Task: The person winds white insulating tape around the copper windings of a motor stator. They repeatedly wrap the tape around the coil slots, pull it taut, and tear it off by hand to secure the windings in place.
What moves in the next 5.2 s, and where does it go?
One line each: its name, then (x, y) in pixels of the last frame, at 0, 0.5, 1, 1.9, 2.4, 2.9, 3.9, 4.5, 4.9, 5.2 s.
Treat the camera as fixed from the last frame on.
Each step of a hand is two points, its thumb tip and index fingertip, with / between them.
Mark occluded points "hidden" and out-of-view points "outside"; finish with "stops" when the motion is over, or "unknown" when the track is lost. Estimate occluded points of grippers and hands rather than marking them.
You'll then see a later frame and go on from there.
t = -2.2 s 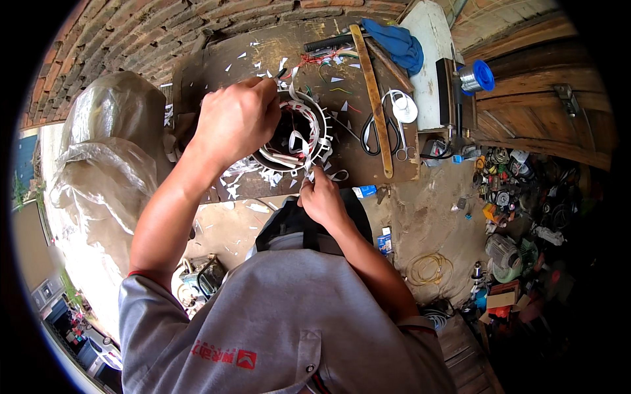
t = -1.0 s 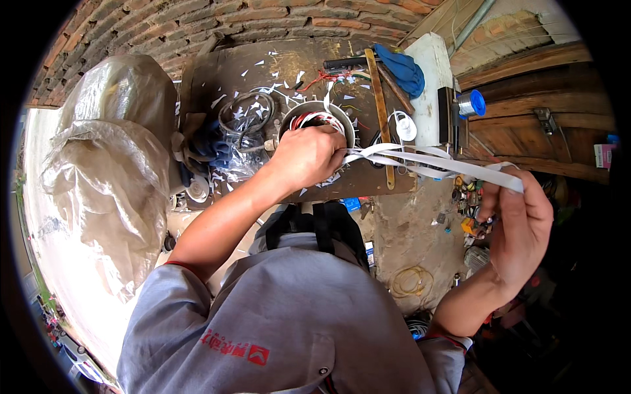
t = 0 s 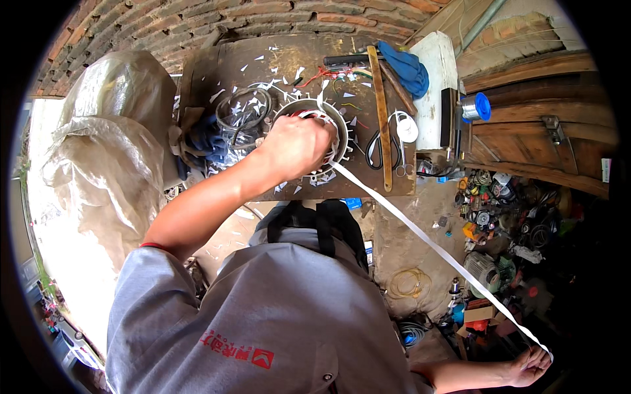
long strip of white tape: (449, 258) (449, 218) (447, 190) (427, 181) (341, 168) (336, 171) (288, 205) (325, 214) (370, 184) (376, 156)
left hand: (314, 148)/(315, 144) (306, 154)/(300, 149) (300, 145)/(291, 144) (310, 155)/(307, 151) (312, 178)/(324, 153) (308, 175)/(324, 149) (303, 175)/(330, 148) (306, 189)/(327, 141) (297, 170)/(296, 163) (304, 183)/(301, 174)
right hand: (550, 361)/(541, 366) (555, 290)/(545, 299) (555, 247)/(548, 256) (515, 234)/(506, 238) (328, 170)/(340, 157) (332, 175)/(335, 175) (260, 222)/(271, 230) (333, 221)/(327, 228) (422, 186)/(409, 190) (418, 160)/(415, 160)

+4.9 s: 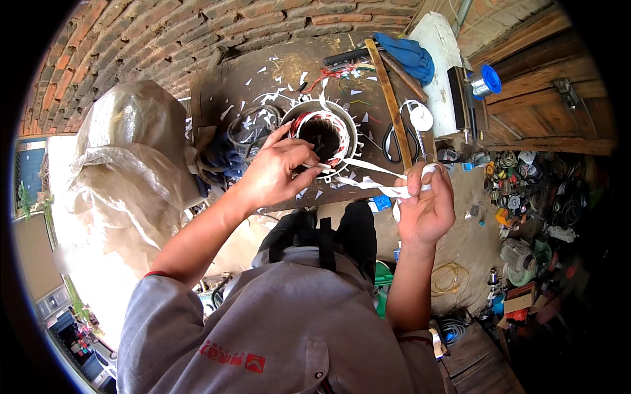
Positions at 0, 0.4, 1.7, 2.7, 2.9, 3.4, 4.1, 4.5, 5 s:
long strip of white tape: (386, 177) (391, 148) (366, 149) (366, 171) (372, 160) (367, 177) (364, 174) (353, 163) (361, 162)
thin copper wire needle: hidden hidden (365, 213) (352, 173) (352, 169) (351, 170) (348, 168) (348, 165) hidden
left hand: (313, 173)/(310, 167) (320, 185)/(315, 176) (358, 223)/(355, 205) (315, 175)/(312, 167) (315, 173)/(312, 167) (315, 173)/(310, 167) (315, 173)/(312, 165) (316, 172)/(313, 164) (312, 123)/(314, 100)
right hand: (440, 173)/(428, 179) (435, 147)/(432, 147) (376, 210)/(378, 205) (358, 159)/(360, 168) (365, 150)/(363, 158) (356, 164)/(357, 170) (354, 162)/(356, 166) (356, 161)/(357, 160) (344, 191)/(342, 179)

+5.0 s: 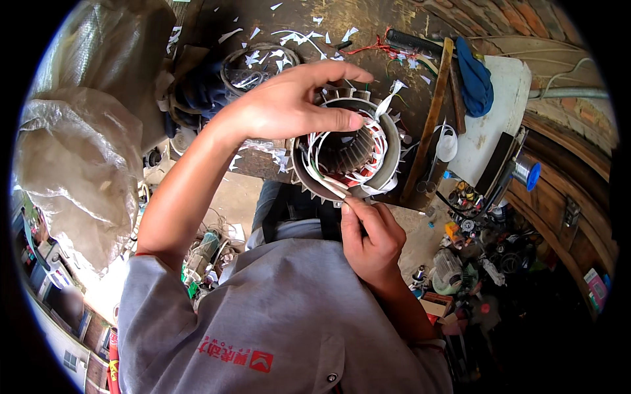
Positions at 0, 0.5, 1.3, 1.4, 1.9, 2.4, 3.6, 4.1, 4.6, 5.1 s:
motor stator in round metal housing: (345, 148) (344, 145) (348, 136) stops
long strip of white tape: (380, 187) (378, 186) (400, 132) (401, 131) (392, 144) (384, 146) (423, 127) (414, 141) (406, 138) (405, 141)
clear plastic bag of black parts: (258, 148) (258, 148) (258, 148) (258, 148) (258, 148) (258, 148) (258, 148) (258, 148) (255, 157) (162, 291)
coiled grey power cable: (259, 67) (259, 67) (259, 67) (259, 67) (259, 67) (259, 67) (259, 67) (259, 67) (233, 121) (246, 152)
left hand: (352, 121)/(364, 85) (350, 113)/(369, 95) (309, 117)/(306, 91) (341, 143)/(348, 126) (341, 137)/(342, 130) (261, 68)/(247, 70) (352, 93)/(337, 65) (277, 174)/(254, 158) (249, 150)/(246, 148) (141, 225)/(143, 219)
right hand: (347, 208)/(351, 196) (348, 200)/(352, 192) (394, 174)/(398, 168) (392, 177)/(395, 171) (396, 162)/(399, 153) (397, 117)/(388, 114) (428, 138)/(432, 137) (422, 147)/(424, 141) (415, 148)/(415, 143) (422, 142)/(421, 136)

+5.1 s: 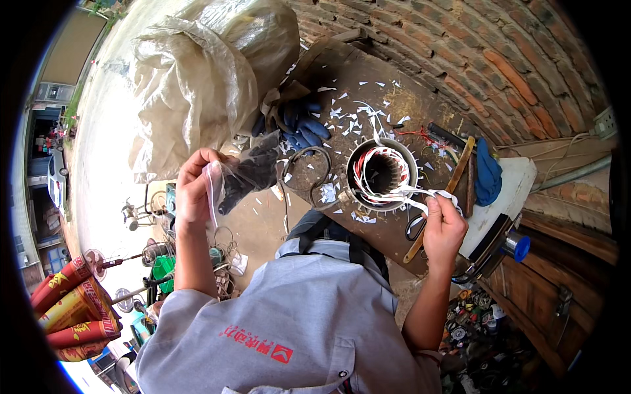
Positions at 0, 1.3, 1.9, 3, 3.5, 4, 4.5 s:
long strip of white tape: (419, 197) (415, 177) (432, 224) (452, 313) (456, 306) (474, 270) (446, 244)
clear plastic bag of black parts: (245, 172) (327, 90) stops
left hand: (219, 161)/(221, 160) (407, 182)/(398, 181) (394, 177)/(389, 170) (380, 178)/(373, 173) (385, 183)/(383, 182) (380, 184)/(389, 177) (381, 182)/(375, 179)
right hand: (431, 199)/(432, 197) (415, 177)/(414, 181) (457, 252)/(454, 250) outside outside (508, 374)/(502, 368) (481, 308)/(473, 304)

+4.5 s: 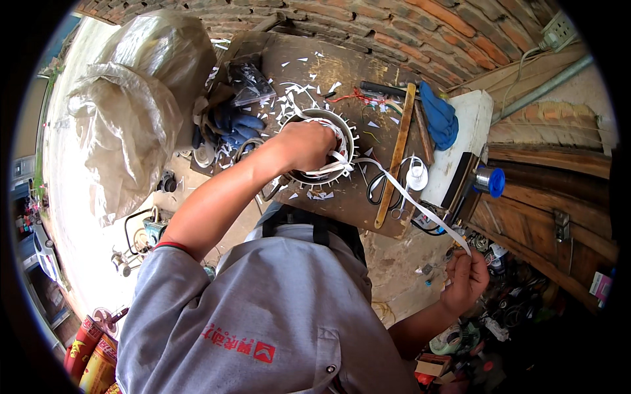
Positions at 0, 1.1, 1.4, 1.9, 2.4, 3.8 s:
long strip of white tape: (409, 199) (344, 150) (346, 146) (343, 153) (341, 165) (339, 182)
left hand: (322, 155)/(317, 154) (332, 173)/(327, 161) (327, 170)/(324, 161) (325, 166)/(315, 159) (330, 171)/(324, 167) (326, 182)/(329, 170)
right hand: (467, 257)/(458, 254) (345, 151)/(350, 150) (345, 149)/(350, 150) (342, 146)/(350, 152) (343, 173)/(348, 176) (345, 196)/(345, 194)

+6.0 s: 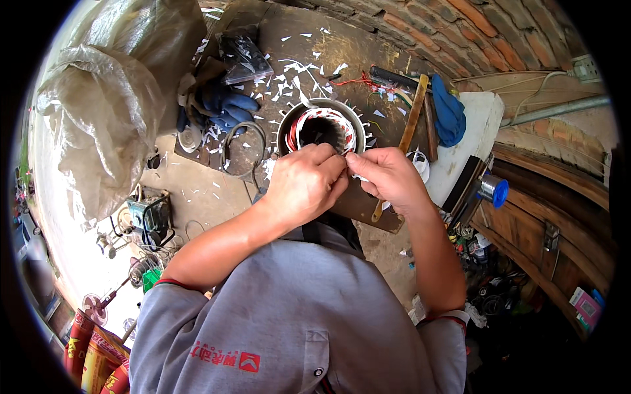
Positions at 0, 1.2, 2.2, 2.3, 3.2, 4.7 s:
right hand: (350, 160)/(354, 179) (354, 177)/(362, 185) (355, 175)/(365, 188) stops

